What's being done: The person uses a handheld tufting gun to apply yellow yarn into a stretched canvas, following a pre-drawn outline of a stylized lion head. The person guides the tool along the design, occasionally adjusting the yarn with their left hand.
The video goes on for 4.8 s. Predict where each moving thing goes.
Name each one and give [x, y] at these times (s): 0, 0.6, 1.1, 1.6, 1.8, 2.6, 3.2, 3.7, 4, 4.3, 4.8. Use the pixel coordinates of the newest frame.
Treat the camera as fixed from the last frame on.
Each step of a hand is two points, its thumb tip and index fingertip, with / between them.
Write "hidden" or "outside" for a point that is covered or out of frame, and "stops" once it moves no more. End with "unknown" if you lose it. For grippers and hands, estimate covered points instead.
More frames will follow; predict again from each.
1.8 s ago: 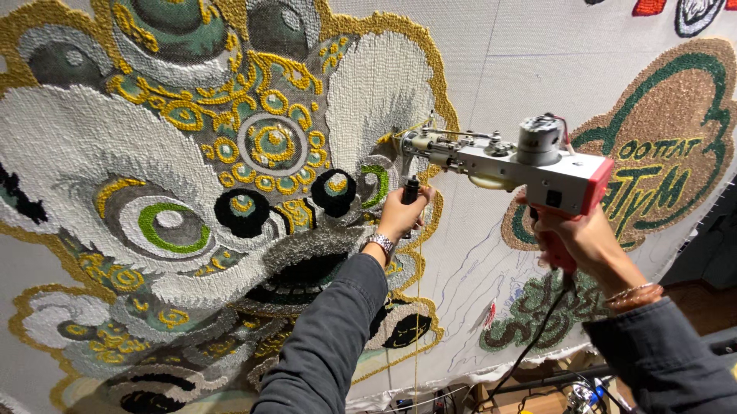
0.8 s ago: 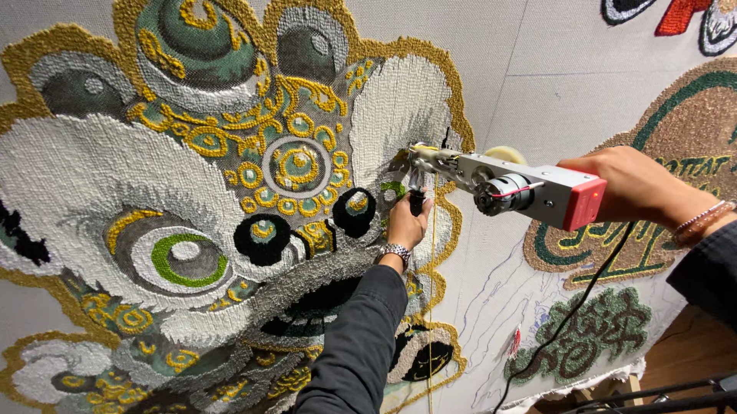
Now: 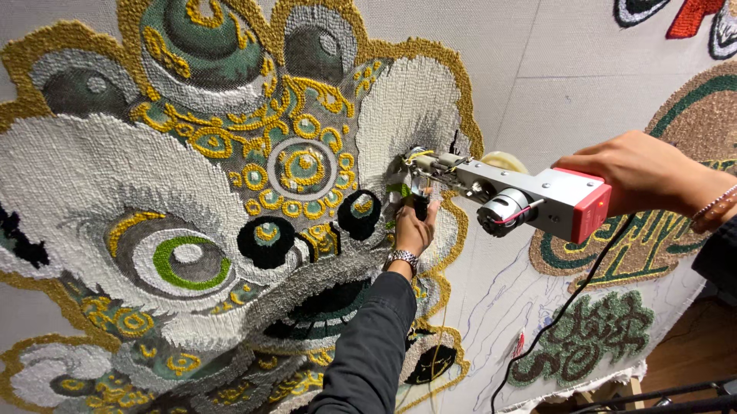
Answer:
silver and red tufting gun threaded with yellow yarn: [512, 193] [561, 215] [580, 236] [413, 281] [381, 293] [376, 295] [387, 304] [414, 275] [471, 273] [504, 282] [540, 283]
left hand: [432, 203]/[429, 192] [464, 216]/[464, 226] [480, 256]/[481, 255] [359, 312]/[363, 308] [329, 318]/[337, 316] [326, 315]/[342, 325] [331, 316]/[347, 324] [354, 301]/[358, 297] [387, 302]/[391, 296] [415, 311]/[414, 316] [437, 305]/[439, 304]
right hand: [576, 208]/[549, 168] [608, 231]/[587, 192] [618, 285]/[587, 271] [480, 181]/[469, 186] [423, 175]/[424, 172] [429, 186]/[431, 180] [414, 197]/[420, 163] [500, 291]/[458, 287] [498, 306]/[493, 307] [534, 319]/[521, 319] [569, 323]/[551, 326]

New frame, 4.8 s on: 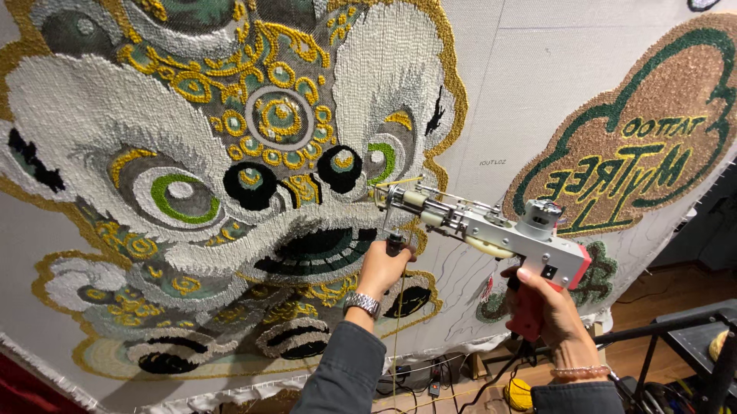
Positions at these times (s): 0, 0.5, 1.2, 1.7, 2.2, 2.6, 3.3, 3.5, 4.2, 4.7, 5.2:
silver and red tufting gun threaded with yellow yarn: [504, 236] [519, 202] [519, 192] [513, 185] [491, 167] [474, 161] [471, 164] [472, 166] [520, 206] [529, 216] [550, 214]
left hand: [407, 252]/[411, 252] [425, 203]/[419, 205] [427, 190]/[422, 193] [424, 188]/[419, 192] [411, 172]/[404, 177] [401, 158]/[391, 173] [397, 154]/[390, 165] [398, 157]/[389, 165] [448, 192]/[447, 193] [453, 205]/[456, 193] [474, 200]/[473, 198]
right hand: [524, 273]/[509, 276] [533, 242]/[510, 252] [529, 231]/[508, 243] [523, 222]/[505, 237] [489, 200]/[475, 213] [462, 194]/[450, 209] [466, 195]/[446, 209] [468, 197]/[446, 210] [525, 256]/[497, 249] [533, 276]/[507, 264] [554, 280]/[527, 264]

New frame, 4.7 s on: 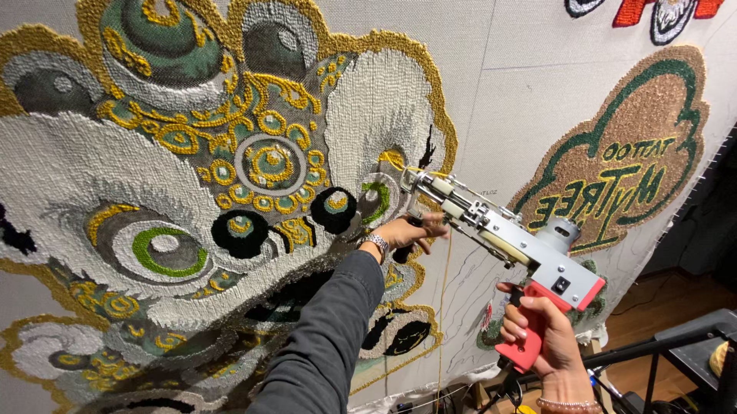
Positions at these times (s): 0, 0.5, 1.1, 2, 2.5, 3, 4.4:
silver and red tufting gun threaded with yellow yarn: [516, 239] [536, 235] [538, 233] [531, 242] [521, 240] [513, 249] [406, 363]
left hand: [442, 232]/[443, 219] [462, 226]/[461, 223] [437, 198]/[419, 194] [376, 165]/[371, 169] [396, 167]/[388, 152] [415, 263]/[406, 236] [352, 347]/[356, 360]
right hand: [526, 299]/[500, 288] [547, 302]/[519, 286] [541, 297]/[518, 280] [538, 301]/[513, 286] [534, 306]/[509, 291] [533, 302]/[532, 313] [385, 323]/[374, 312]

